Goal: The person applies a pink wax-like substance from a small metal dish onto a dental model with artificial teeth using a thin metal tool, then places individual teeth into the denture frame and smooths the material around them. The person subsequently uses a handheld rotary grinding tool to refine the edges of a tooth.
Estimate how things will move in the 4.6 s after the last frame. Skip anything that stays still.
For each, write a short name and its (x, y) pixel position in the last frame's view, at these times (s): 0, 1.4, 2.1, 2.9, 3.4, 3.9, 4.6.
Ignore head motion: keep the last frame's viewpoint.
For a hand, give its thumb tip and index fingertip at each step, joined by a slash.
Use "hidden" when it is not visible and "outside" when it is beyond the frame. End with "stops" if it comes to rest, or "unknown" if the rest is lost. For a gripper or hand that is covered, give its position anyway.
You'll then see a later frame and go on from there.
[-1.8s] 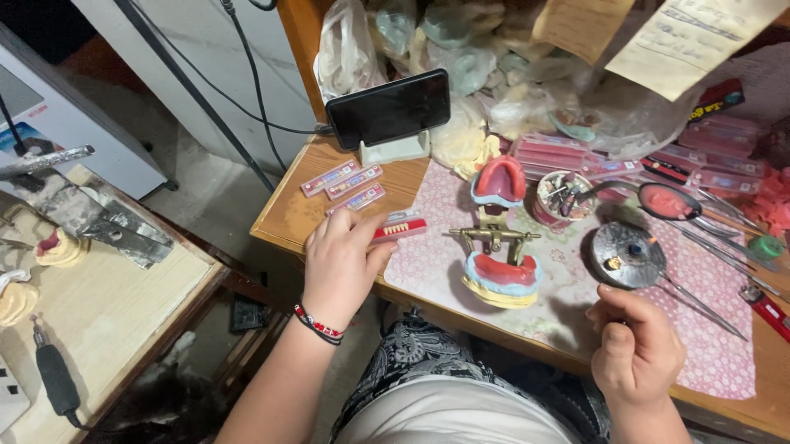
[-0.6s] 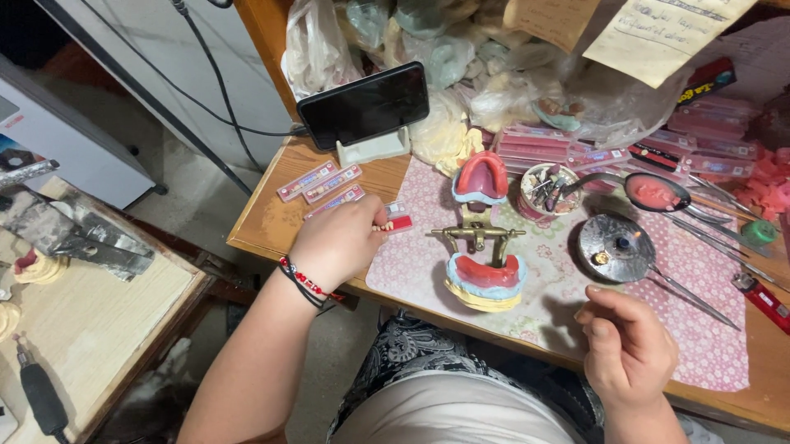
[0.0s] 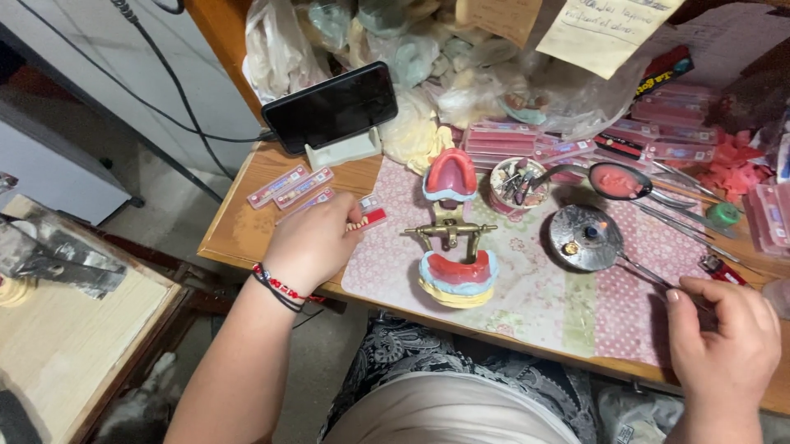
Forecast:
thin metal wax tool: (660, 282) (676, 271) (677, 250) stops
left hand: (353, 230)/(351, 225) (460, 310)/(474, 248) (476, 333)/(486, 245) (486, 302)/(495, 252) (485, 299)/(492, 252) (492, 298)/(486, 238) (495, 305)/(489, 245)
right hand: (677, 290)/(684, 289) (609, 255)/(656, 241) (678, 241)/(658, 233) (675, 246)/(658, 240) stops

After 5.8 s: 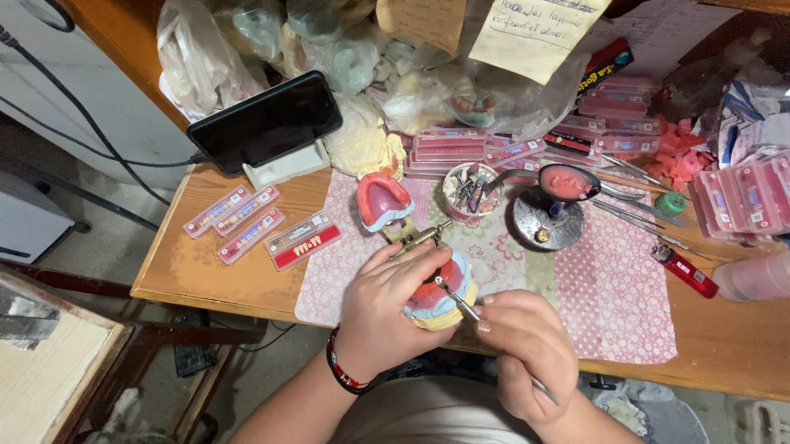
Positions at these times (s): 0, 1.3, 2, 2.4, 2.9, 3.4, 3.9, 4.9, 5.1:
thin metal wax tool: (494, 338) (491, 349) (656, 246) (657, 238) (648, 237) stops
right hand: (511, 365)/(483, 330) (498, 370)/(478, 343) (663, 232)/(642, 231) (674, 228)/(647, 225) (659, 226)/(638, 224) (657, 229)/(636, 227) (656, 231)/(638, 228) (655, 233)/(637, 229) (662, 237)/(643, 229)

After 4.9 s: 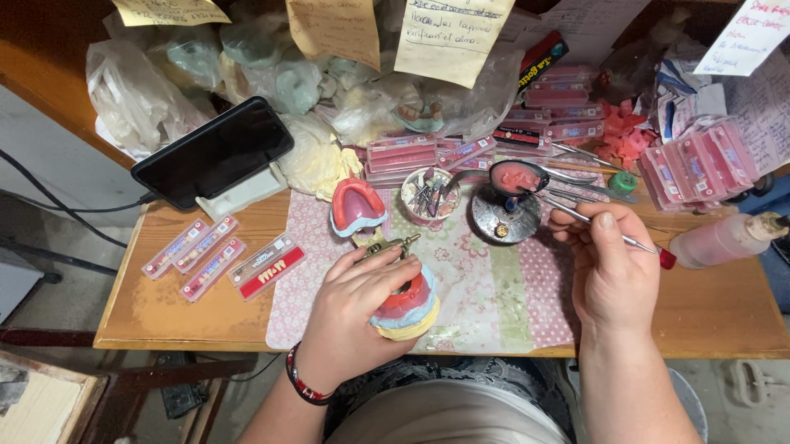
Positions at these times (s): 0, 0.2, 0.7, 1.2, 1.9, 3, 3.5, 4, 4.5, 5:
thin metal wax tool: (595, 226) (593, 220) (486, 337) (471, 353) (470, 352) (596, 243) (568, 252) (559, 245) (561, 246) (569, 261)
left hand: (418, 322)/(418, 271) (420, 323)/(420, 271) (423, 321)/(422, 269) (421, 323)/(422, 271) (425, 326)/(423, 272) (405, 331)/(408, 272) (241, 287)/(241, 277) (274, 277)/(272, 269) (274, 277)/(271, 274) (334, 291)/(333, 285)
right hand: (601, 215)/(586, 212) (607, 218)/(591, 212) (500, 354)/(479, 335) (479, 385)/(463, 359) (477, 382)/(461, 359) (597, 258)/(594, 245) (577, 254)/(576, 245) (578, 253)/(577, 259) (576, 255)/(574, 261) (455, 314)/(438, 291)

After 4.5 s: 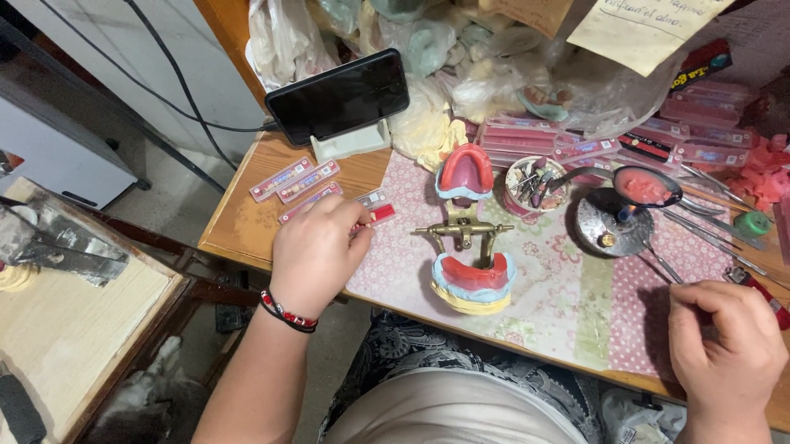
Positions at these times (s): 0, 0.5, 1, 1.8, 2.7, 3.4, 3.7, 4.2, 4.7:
thin metal wax tool: (671, 273) (692, 288) stops
single artificial tooth: hidden (438, 250) (495, 253) hidden (491, 275) stops
left hand: (363, 228)/(361, 225) (435, 254)/(435, 249) (499, 265)/(499, 253) (473, 321)/(463, 211) (472, 322)/(466, 226) (478, 314)/(470, 250) stops
right hand: (683, 287)/(679, 292) (556, 309)/(544, 281) (520, 274)/(502, 255) (487, 273)/(484, 273) (496, 274)/(488, 269) (496, 275)/(488, 273) (495, 276)/(489, 275) (497, 278)/(492, 282) (493, 277)/(491, 275)

